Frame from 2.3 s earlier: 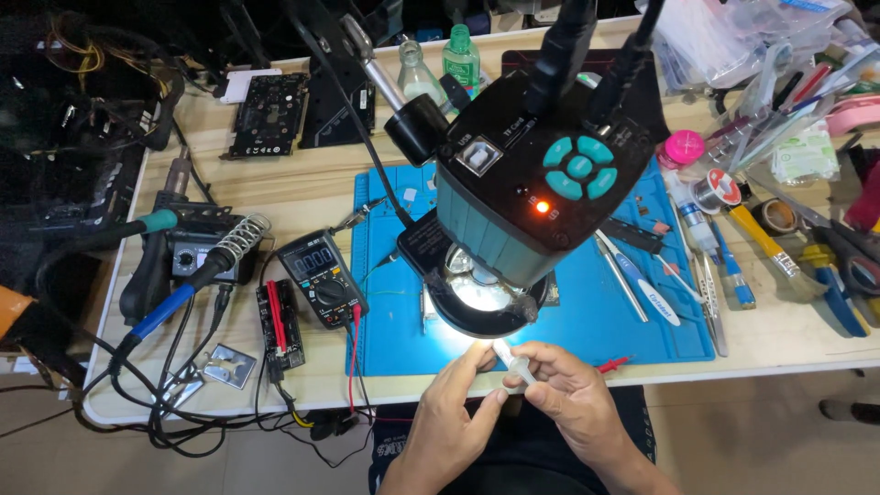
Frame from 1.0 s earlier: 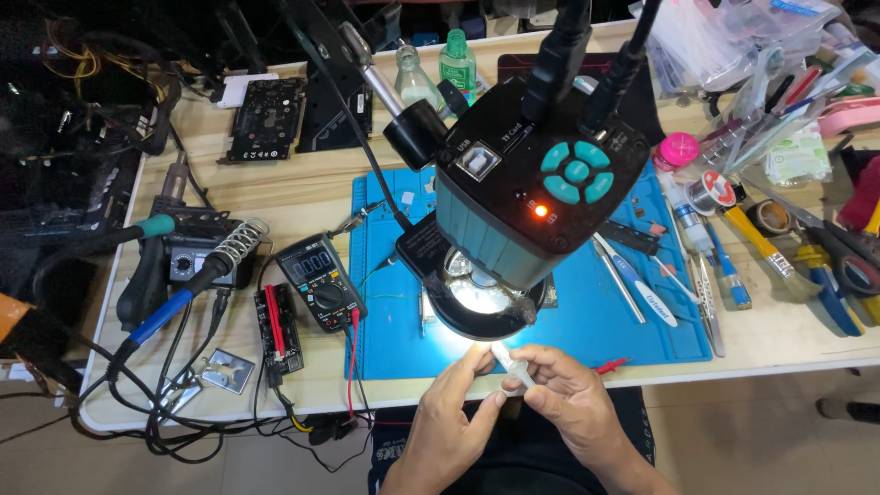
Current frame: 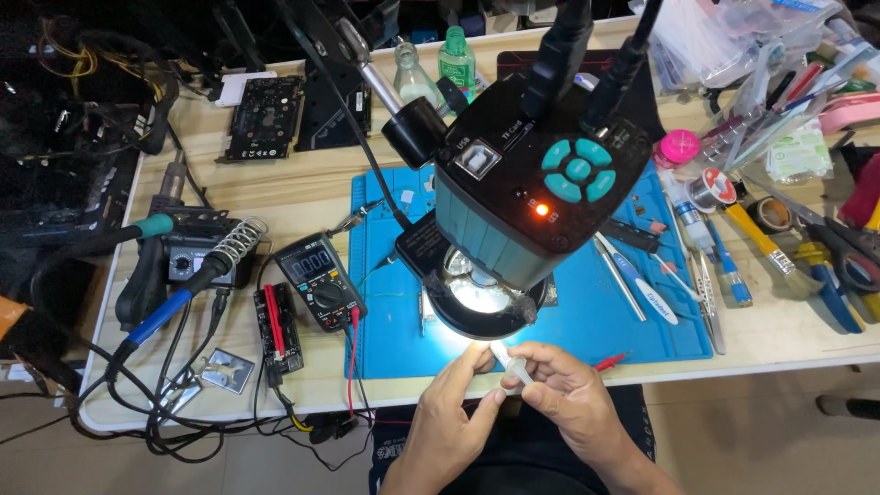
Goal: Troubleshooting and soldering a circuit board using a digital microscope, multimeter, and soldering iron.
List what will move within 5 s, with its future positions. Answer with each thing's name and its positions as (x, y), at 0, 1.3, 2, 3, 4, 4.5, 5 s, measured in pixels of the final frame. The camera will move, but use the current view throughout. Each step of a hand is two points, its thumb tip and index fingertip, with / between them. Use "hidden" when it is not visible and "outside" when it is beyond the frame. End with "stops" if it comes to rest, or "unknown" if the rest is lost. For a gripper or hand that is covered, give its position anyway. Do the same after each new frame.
translucent flux syringe: (512, 364) (513, 364) (512, 365) (682, 308) (749, 204) (742, 224) (742, 224)
left hand: (499, 394)/(489, 347) (499, 394)/(486, 343) (499, 394)/(487, 345) (496, 409)/(498, 371) (496, 418)/(507, 394) (487, 417)/(497, 397) (423, 443)/(434, 414)
right hand: (527, 389)/(509, 353) (528, 389)/(508, 353) (526, 390)/(508, 353) (692, 352)/(698, 348) (743, 227)/(750, 215) (744, 237)/(762, 218) unknown

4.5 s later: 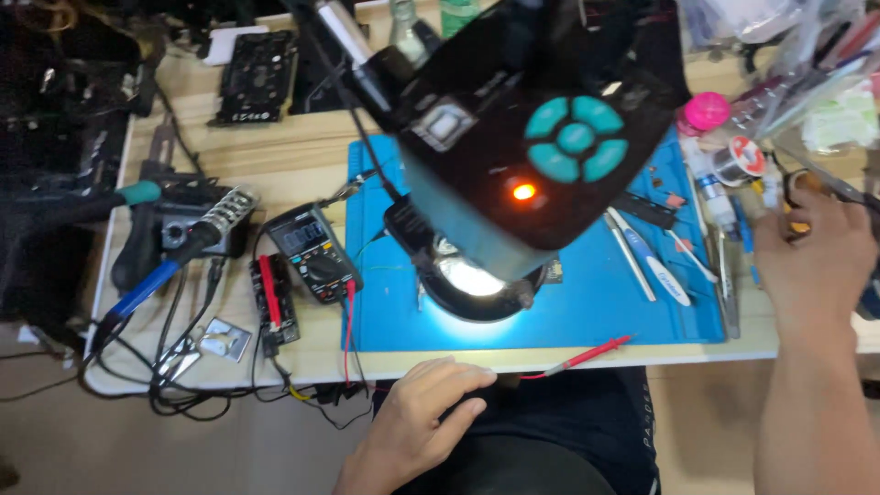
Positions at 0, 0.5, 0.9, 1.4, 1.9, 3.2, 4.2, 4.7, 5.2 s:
left hand: (482, 400)/(493, 380) (410, 429)/(423, 401) (5, 407)/(4, 392) (127, 308)/(102, 295) (370, 362)/(365, 357) (474, 380)/(480, 356) (380, 330)/(389, 328) (365, 302)/(360, 287) (455, 345)/(454, 317)

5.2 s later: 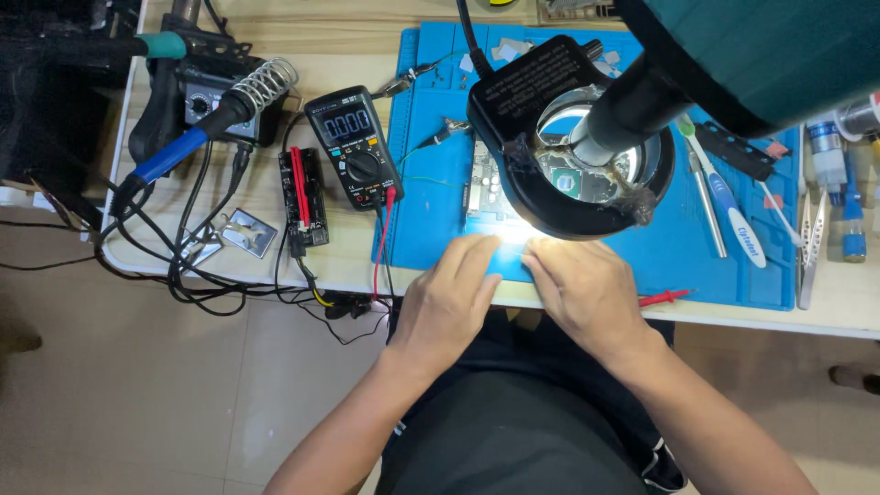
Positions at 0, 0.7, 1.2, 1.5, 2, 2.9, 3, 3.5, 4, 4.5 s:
left hand: (496, 273)/(500, 243) (448, 210)/(456, 204) (408, 193)/(440, 173) (451, 277)/(473, 257) (497, 298)/(500, 264) (496, 302)/(502, 263) (497, 302)/(504, 264) (494, 301)/(489, 250) (499, 303)/(492, 246) (482, 297)/(474, 247)
right hand: (533, 256)/(535, 261) (520, 272)/(510, 271) (516, 256)/(505, 253) (524, 261)/(509, 263) (521, 264)/(522, 267) (572, 262)/(577, 260) (571, 263)/(575, 262) (570, 262)/(574, 267) (517, 276)/(517, 255) (526, 278)/(521, 250)

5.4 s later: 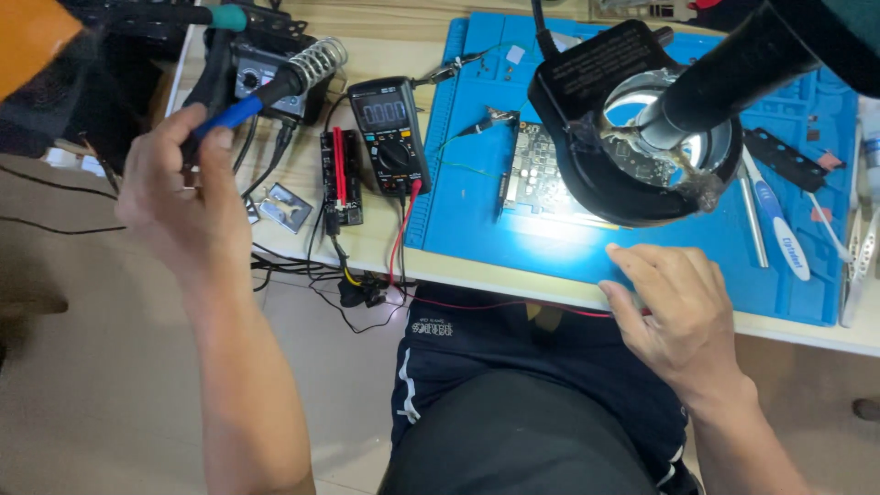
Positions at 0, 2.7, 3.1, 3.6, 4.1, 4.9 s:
blue-handled soldering iron: (256, 102) (611, 425) (662, 375) (771, 352) (786, 346) (776, 350)
left hand: (217, 126)/(197, 117) (294, 303)/(288, 279) (324, 318)/(324, 317) (675, 360)/(678, 342) outside outside
right hand: (605, 282)/(612, 251) (647, 445)/(615, 446) (642, 411)/(654, 384) (736, 368)/(766, 351) (761, 368)/(785, 346) (758, 361)/(780, 346)

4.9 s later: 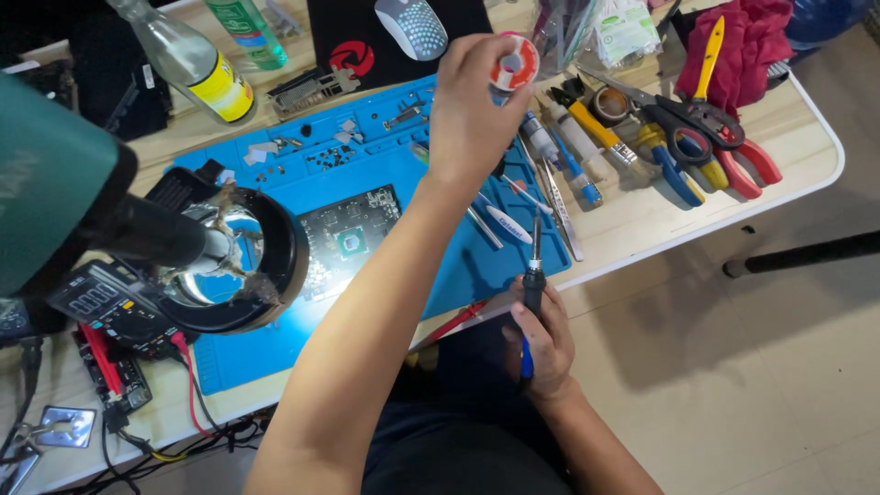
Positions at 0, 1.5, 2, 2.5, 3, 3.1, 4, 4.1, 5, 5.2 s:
blue-handled soldering iron: (532, 305) (410, 393) (378, 366) (364, 347) (342, 335) (339, 340) (373, 335) (386, 333) (415, 344) (416, 346)
red-and-white solder wire spool: (512, 63) (353, 426) (317, 417) (292, 410) hidden hidden hidden hidden hidden hidden
left hand: (529, 87)/(510, 49) (383, 424)/(387, 400) (328, 399)/(326, 390) (300, 376)/(302, 388) (318, 378)/(307, 358) (318, 377)/(314, 377) (321, 364)/(318, 372) (321, 356)/(314, 365) (306, 348)/(310, 363) (306, 346)/(310, 360)
right hand: (512, 326)/(516, 306) (391, 424)/(385, 408) (372, 382)/(350, 378) (355, 358)/(334, 358) (334, 348)/(327, 348) (326, 354)/(332, 355) (358, 352)/(340, 333) (370, 360)/(358, 317) (403, 347)/(407, 341) (405, 350)/(407, 344)

